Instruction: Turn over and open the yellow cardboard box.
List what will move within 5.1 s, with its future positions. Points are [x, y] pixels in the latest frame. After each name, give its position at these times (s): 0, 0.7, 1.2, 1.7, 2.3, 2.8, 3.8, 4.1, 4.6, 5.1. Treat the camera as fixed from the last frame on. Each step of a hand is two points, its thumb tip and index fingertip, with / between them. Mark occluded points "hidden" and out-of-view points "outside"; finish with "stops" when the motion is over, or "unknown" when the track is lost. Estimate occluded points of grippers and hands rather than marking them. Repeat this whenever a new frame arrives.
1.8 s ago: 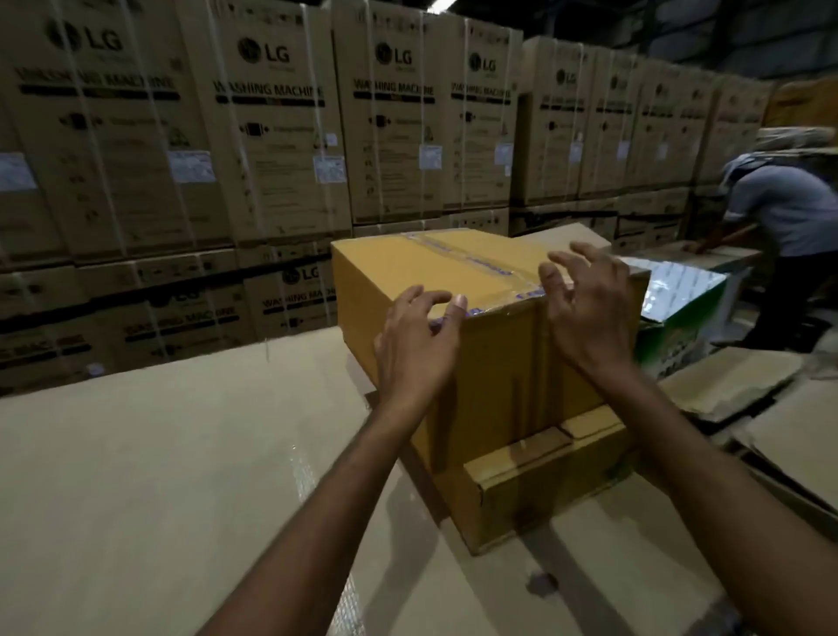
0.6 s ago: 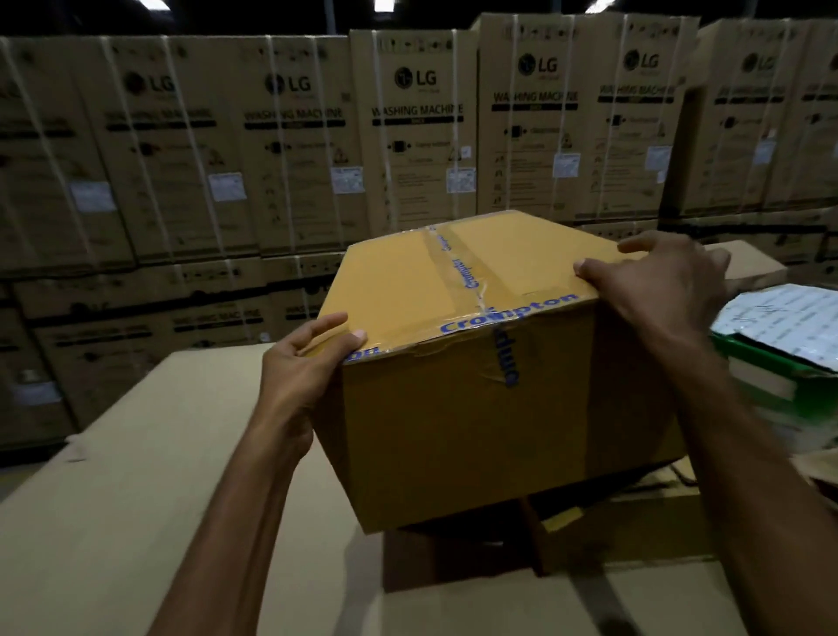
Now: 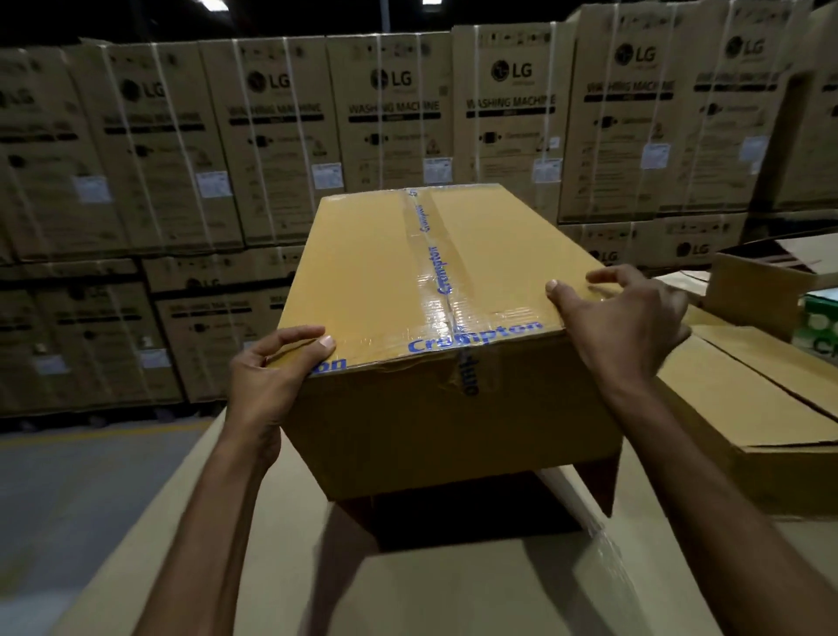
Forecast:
yellow cardboard box: [445, 341] [382, 354] [403, 345] [384, 350] [344, 323] [341, 284] [366, 346] [363, 350] [368, 347] [315, 260]
left hand: [333, 340]/[325, 329] [268, 311]/[263, 308] [267, 290]/[264, 293] [250, 301]/[259, 311] [233, 306]/[235, 299] [237, 395]/[222, 354] [246, 321]/[248, 318] [221, 227]/[248, 257] [229, 197]/[249, 229] [204, 309]/[204, 314]
right hand: [556, 278]/[590, 275] [475, 282]/[506, 282] [470, 284]/[498, 288] [482, 270]/[537, 280] [456, 283]/[469, 293] [454, 385]/[484, 346] [435, 326]/[500, 304] [457, 230]/[514, 246] [456, 187]/[531, 221] [379, 171]/[434, 162]

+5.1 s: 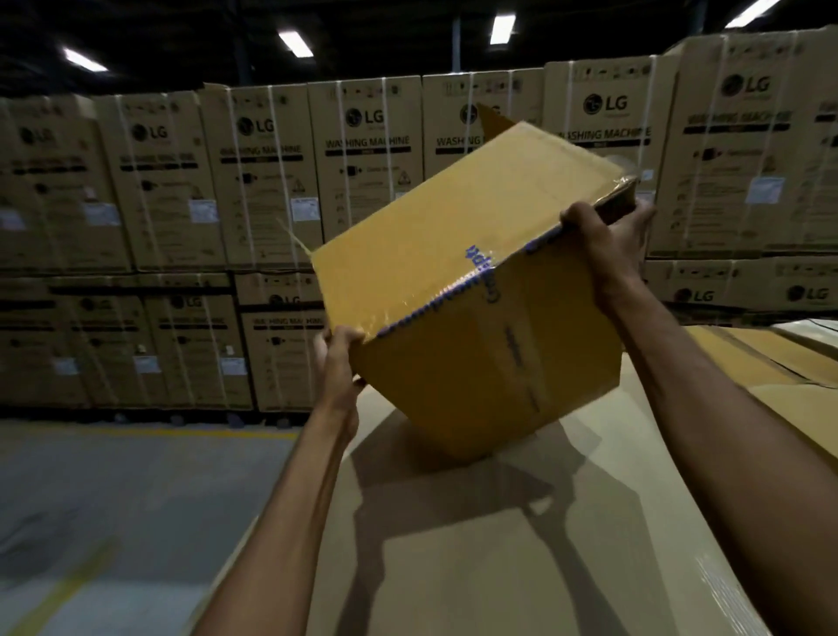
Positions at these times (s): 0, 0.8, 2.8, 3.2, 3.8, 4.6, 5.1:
yellow cardboard box: [478, 295] [423, 393] [452, 383] [452, 382] [448, 386] [466, 394] [486, 381]
left hand: [362, 337]/[356, 341] [386, 389]/[338, 378] [367, 455]/[357, 484] [366, 431]/[387, 444] [393, 395]/[340, 383] [433, 407]/[412, 391] [440, 369]/[421, 348]
right hand: [565, 207]/[612, 199] [456, 393]/[454, 342] [373, 380]/[389, 331] [370, 381]/[398, 332] [393, 388]/[406, 331] [503, 327]/[560, 329] [507, 414]/[535, 407]

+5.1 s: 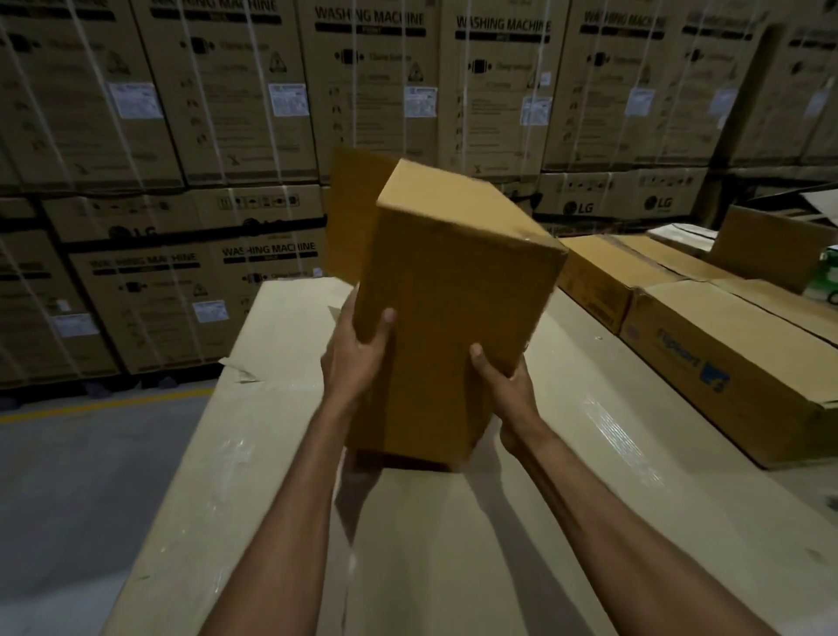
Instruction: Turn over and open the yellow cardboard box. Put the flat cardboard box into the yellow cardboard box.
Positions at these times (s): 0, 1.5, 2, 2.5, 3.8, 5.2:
yellow cardboard box: [445, 315] [408, 370] [404, 440] [396, 442] [354, 447] [428, 453]
left hand: [392, 307]/[359, 282] [347, 358]/[305, 348] [317, 440]/[268, 425] [393, 436]/[355, 394] [86, 465]/outside [557, 350]/[571, 334]
right hand: [472, 349]/[496, 336] [485, 350]/[523, 346] [496, 426]/[537, 409] [453, 392]/[506, 373] [198, 425]/[169, 406] [564, 359]/[554, 333]

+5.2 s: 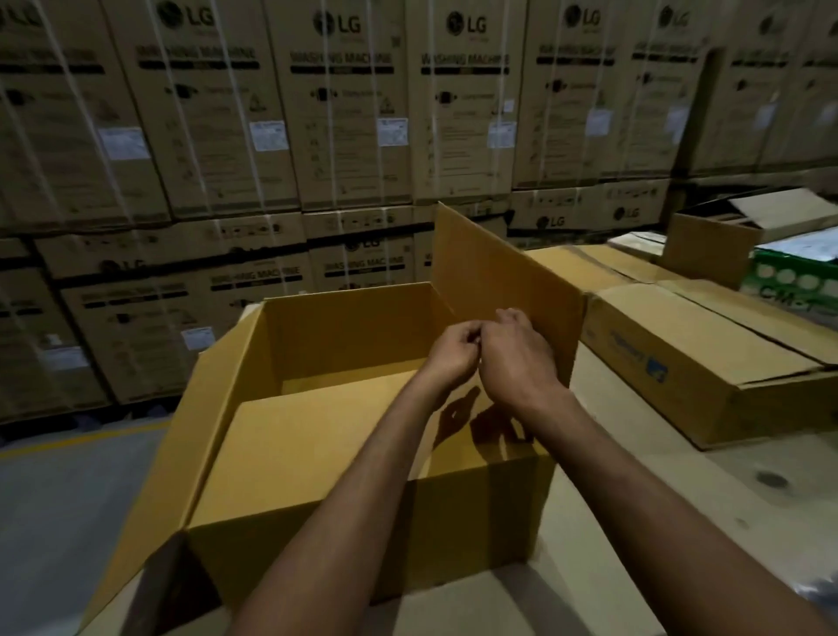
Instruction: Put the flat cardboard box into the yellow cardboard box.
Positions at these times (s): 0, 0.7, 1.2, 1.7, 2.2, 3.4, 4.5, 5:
yellow cardboard box: [367, 433] [383, 437] [404, 459] [405, 484] [390, 472] [387, 534] stops
left hand: [482, 342]/[496, 329] [377, 356]/[370, 356] [375, 281]/[354, 315] [389, 582]/[373, 558] [239, 453]/[220, 445] [309, 488]/[295, 437] [822, 483]/[791, 429] [825, 367]/[774, 352]
right hand: [485, 349]/[479, 328] [468, 333]/[467, 322] [468, 281]/[485, 303] [504, 548]/[492, 542] [502, 407]/[516, 388] [467, 480]/[459, 442] [829, 475]/[809, 447] [831, 354]/[816, 347]

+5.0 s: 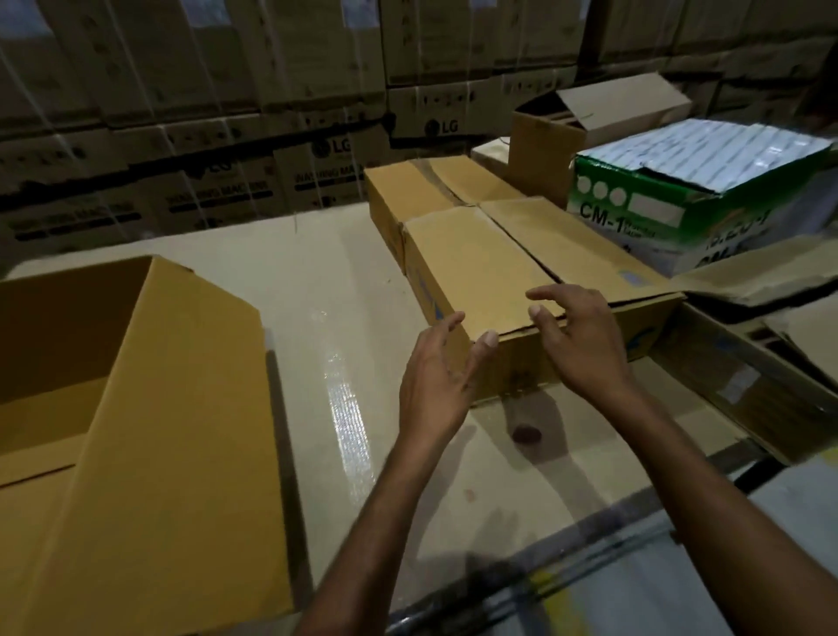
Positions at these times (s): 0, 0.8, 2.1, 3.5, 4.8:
flat brown cardboard box: [534, 286] [505, 297] [318, 118] [3, 333] [136, 423]
left hand: [491, 333]/[466, 309] [500, 286]/[456, 274] [184, 182]/[61, 107] outside outside
right hand: [538, 305]/[530, 295] [568, 259]/[601, 238] [433, 148]/[472, 106] outside outside

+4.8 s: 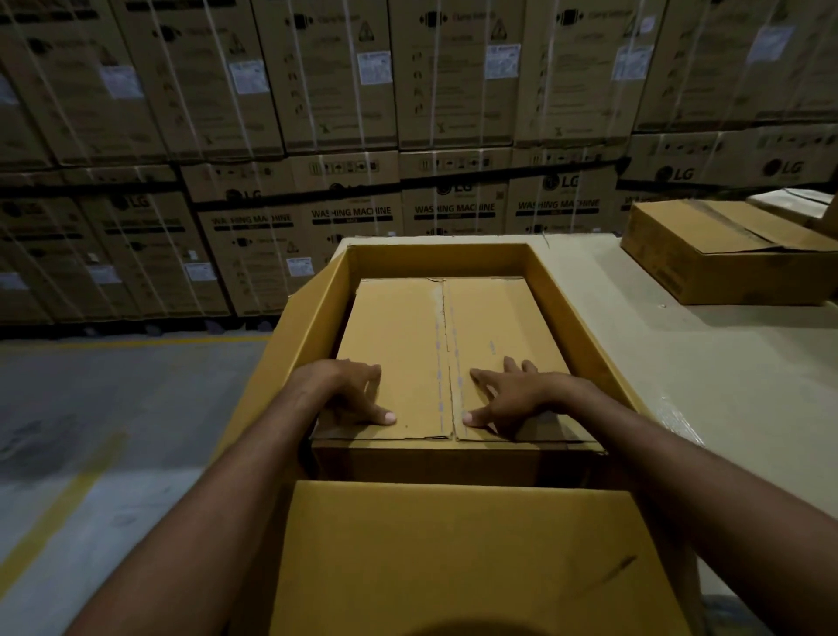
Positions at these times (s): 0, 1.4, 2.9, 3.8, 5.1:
flat brown cardboard box: [452, 371] [438, 368] [440, 362] [461, 364] [430, 366]
left hand: [391, 415]/[376, 372] [425, 396]/[402, 346] [565, 356]/[577, 332] [437, 365]/[433, 345] [381, 348]/[388, 328]
right hand: [466, 417]/[473, 366] [421, 329]/[423, 333] [568, 275]/[566, 269] [492, 352]/[486, 353] [461, 343]/[451, 321]

